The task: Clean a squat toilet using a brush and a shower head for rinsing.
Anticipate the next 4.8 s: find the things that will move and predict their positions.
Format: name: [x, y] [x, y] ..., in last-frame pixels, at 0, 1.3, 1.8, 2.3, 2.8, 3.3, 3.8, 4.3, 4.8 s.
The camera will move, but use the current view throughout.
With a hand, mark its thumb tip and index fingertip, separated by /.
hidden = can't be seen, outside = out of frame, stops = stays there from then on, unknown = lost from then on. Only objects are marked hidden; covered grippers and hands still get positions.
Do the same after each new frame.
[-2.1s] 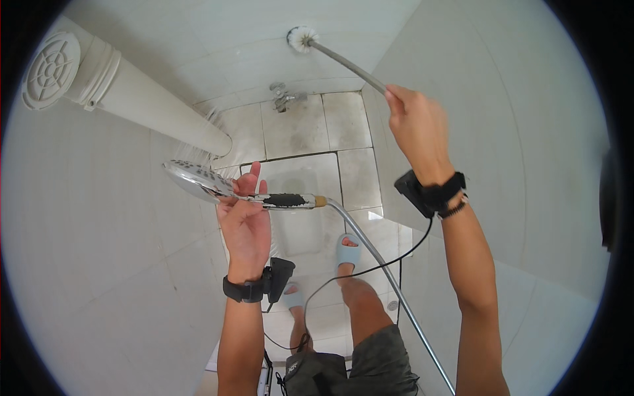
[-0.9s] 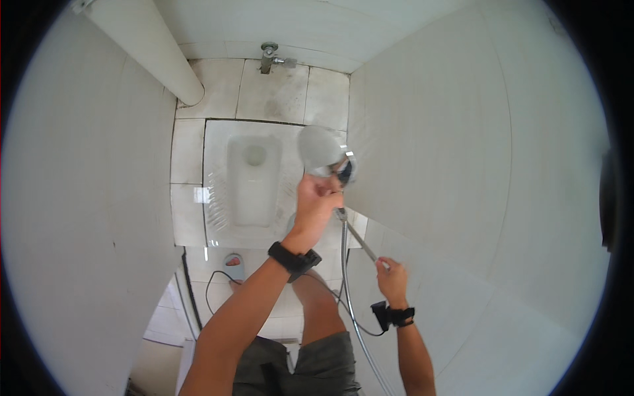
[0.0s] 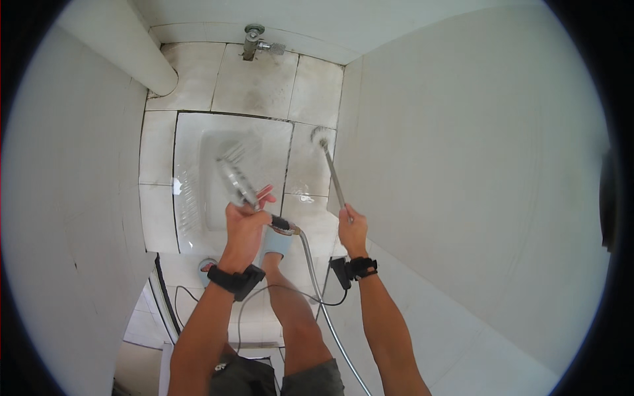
toilet brush with long metal handle: [334, 176] [328, 97] [338, 156] [321, 99] [318, 119] [337, 97] [312, 134] [326, 94] [332, 84]
chrome shower head with hose: [254, 203] [242, 207] [252, 204] [243, 205] [243, 212] [239, 213] [238, 216] [244, 213] [246, 217]
left hand: [269, 218]/[267, 198] [257, 213]/[243, 189] [263, 213]/[260, 193] [258, 214]/[248, 191] [258, 220]/[246, 196] [254, 216]/[242, 198] [253, 222]/[240, 201] [258, 217]/[245, 198] [260, 221]/[247, 202]
right hand: [342, 209]/[347, 205] [326, 136]/[331, 128] [343, 204]/[349, 196] [325, 145]/[331, 135] [326, 159]/[331, 145] [332, 131]/[338, 120] [323, 176]/[328, 159] [337, 136]/[339, 126] [334, 118]/[338, 108]

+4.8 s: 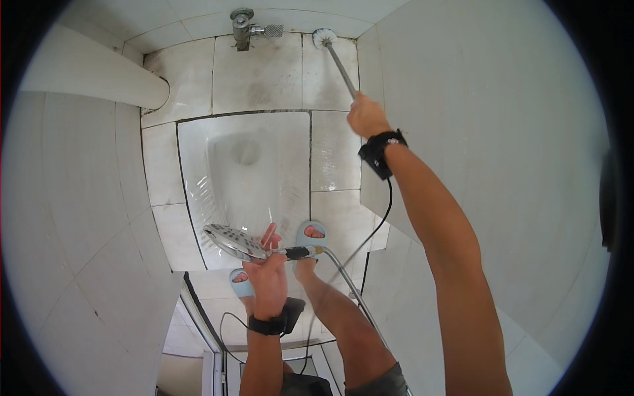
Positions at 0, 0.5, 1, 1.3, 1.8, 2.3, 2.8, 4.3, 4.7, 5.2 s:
toilet brush with long metal handle: [342, 69] [362, 83] [332, 133] [351, 91] [305, 71] [394, 199] [404, 198] [398, 220] [399, 208] [397, 197]
chrome shower head with hose: [263, 253] [261, 252] [258, 257] [252, 265] [255, 261] [339, 132] [276, 199] [283, 281] [319, 289] [340, 274]
left hand: [282, 256]/[263, 234] [281, 258]/[259, 230] [277, 260]/[254, 237] [271, 267]/[246, 245] [276, 262]/[250, 239] [362, 159]/[350, 156] [306, 204]/[286, 184] [308, 282]/[293, 288] [341, 295]/[325, 302] [366, 287]/[367, 277]
right hand: [354, 110]/[355, 98] [373, 119]/[376, 111] [378, 170]/[374, 155] [371, 121]/[369, 125] [323, 114]/[327, 100] [409, 264]/[412, 249] [414, 260]/[415, 246] [405, 276]/[411, 258] [412, 270]/[417, 250] [406, 263]/[412, 247]

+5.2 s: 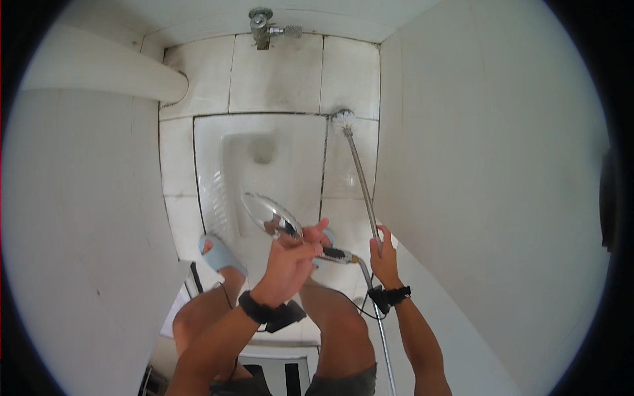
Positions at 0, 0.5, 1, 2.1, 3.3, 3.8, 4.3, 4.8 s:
toilet brush with long metal handle: [363, 182] [326, 155] [340, 147] [343, 162] [274, 172] [286, 181] [288, 190] [296, 196]
chrome shower head with hose: [296, 238] [227, 243] [226, 260] [249, 257] [295, 228] [320, 239] [329, 229] [338, 222]
left hand: [318, 248]/[315, 239] [249, 264]/[237, 239] [248, 279]/[235, 248] [273, 273]/[255, 250] [304, 248]/[298, 242] [190, 283]/[184, 277] [216, 378]/[210, 367] [275, 383]/[262, 375]
right hand: [375, 239]/[381, 226] [355, 220]/[361, 202] [351, 205]/[357, 190] [340, 200]/[344, 186] [293, 269]/[299, 262] [320, 268]/[325, 261] [331, 261]/[336, 256] [338, 255]/[338, 250]

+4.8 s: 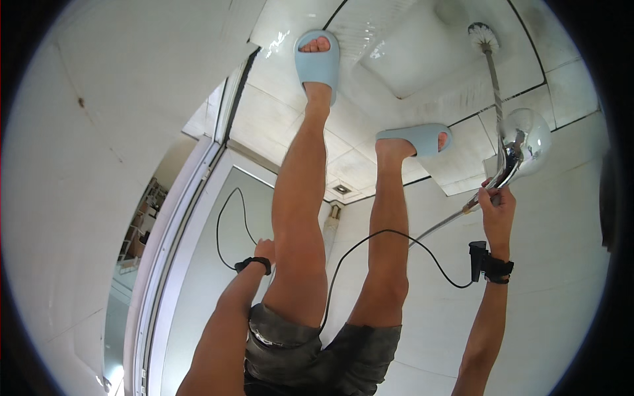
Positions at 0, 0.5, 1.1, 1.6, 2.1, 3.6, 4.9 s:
toilet brush with long metal handle: [497, 104] [483, 89] [508, 80] [494, 92] [531, 104] [460, 53] [527, 140]
chrome shower head with hose: [510, 166] [498, 155] [503, 144] [501, 165] [526, 196] [447, 131] [481, 147]
left hand: [294, 243]/[282, 223] [235, 256]/[226, 241] [325, 361]/[325, 341] [293, 247]/[319, 207] [451, 197]/[480, 139] [454, 109]/[464, 122] [477, 108]/[495, 138]
right hand: [484, 188]/[485, 184] [474, 182]/[478, 184] [484, 174]/[488, 179] [480, 205]/[489, 206] [483, 223]/[495, 217] [440, 161]/[453, 151] [485, 187]/[498, 181]

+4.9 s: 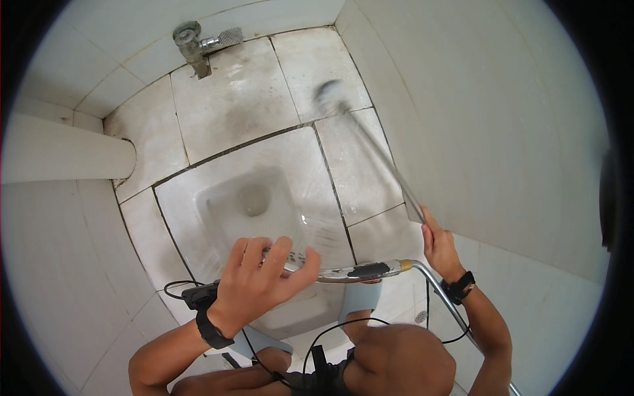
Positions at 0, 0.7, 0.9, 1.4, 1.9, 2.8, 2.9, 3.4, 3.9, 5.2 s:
toilet brush with long metal handle: [380, 155] [400, 192] [354, 125] [367, 153] [381, 187] [403, 202] [393, 172] [390, 153] [381, 137] [395, 170]
chrome shower head with hose: [317, 271] [323, 277] [320, 267] [320, 269] [313, 268] [324, 273] [327, 275] [327, 272] [330, 268] [321, 269]
left hand: [276, 262]/[308, 253] [282, 264]/[312, 254] [280, 257]/[310, 249] [281, 258]/[314, 247] [276, 259]/[307, 247] [292, 258]/[318, 254] [295, 260]/[321, 256] [289, 259]/[319, 253] [295, 252]/[325, 248] [280, 253]/[319, 243]
right hand: [422, 229]/[421, 207] [438, 262]/[439, 239] [401, 193]/[398, 168] [407, 225]/[407, 203] [412, 253]/[410, 269] [427, 265]/[429, 290] [416, 236]/[417, 263] [411, 217]/[412, 248] [401, 198]/[397, 229] [420, 231]/[422, 263]

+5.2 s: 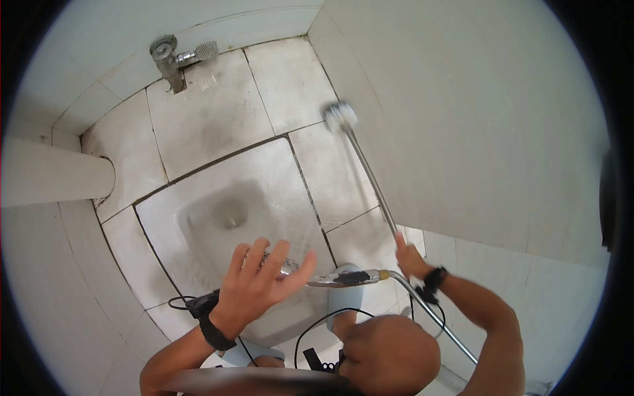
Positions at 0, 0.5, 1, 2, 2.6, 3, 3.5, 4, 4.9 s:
toilet brush with long metal handle: [371, 175] [374, 179] [333, 174] [358, 155] [332, 107] [341, 133] [348, 130] [349, 163] [358, 140]
left hand: [269, 266]/[306, 254] [269, 264]/[302, 251] [273, 263]/[306, 254] [275, 260]/[310, 245] [274, 258]/[308, 243] [277, 257]/[314, 242] [272, 260]/[306, 244] [273, 262]/[306, 249] [265, 260]/[300, 241]
right hand: [398, 232]/[402, 262] [405, 234]/[409, 263] [370, 226]/[377, 255] [390, 210]/[385, 227] [364, 157]/[368, 195] [377, 190]/[385, 216] [365, 190]/[366, 223] [378, 230]/[377, 247] [413, 197]/[420, 211]

